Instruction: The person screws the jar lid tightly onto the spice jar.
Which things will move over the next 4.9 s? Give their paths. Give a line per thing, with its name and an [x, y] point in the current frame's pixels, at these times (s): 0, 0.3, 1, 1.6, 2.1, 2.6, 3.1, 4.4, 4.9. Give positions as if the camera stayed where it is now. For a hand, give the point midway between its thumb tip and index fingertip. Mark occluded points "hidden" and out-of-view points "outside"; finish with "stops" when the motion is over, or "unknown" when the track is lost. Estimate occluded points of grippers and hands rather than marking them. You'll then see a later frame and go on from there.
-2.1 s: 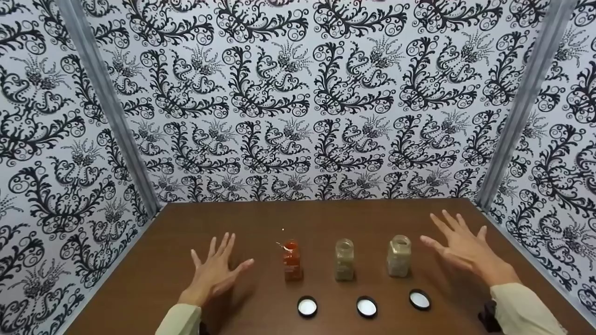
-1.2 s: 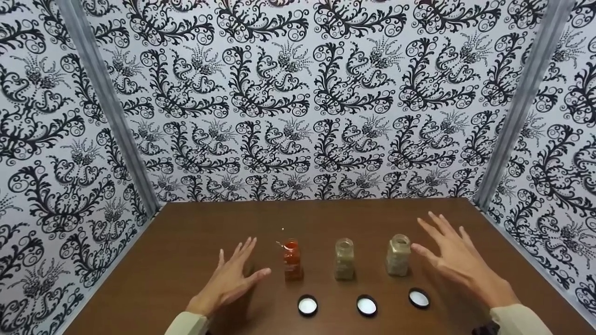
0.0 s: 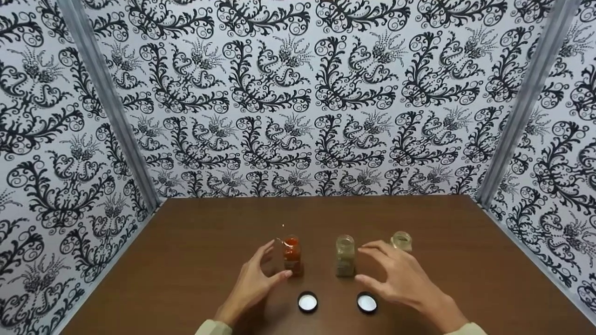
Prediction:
black jar lid with white liner: [307, 301] [307, 301] [307, 301] [307, 301] [307, 304] [300, 298] [291, 276] [290, 240] [291, 240]
left hand: [284, 259] [288, 257] [294, 254] stops
right hand: [359, 266] [345, 271] [316, 288] [304, 305] [303, 313] [297, 302] [286, 279] [291, 241] [293, 243]

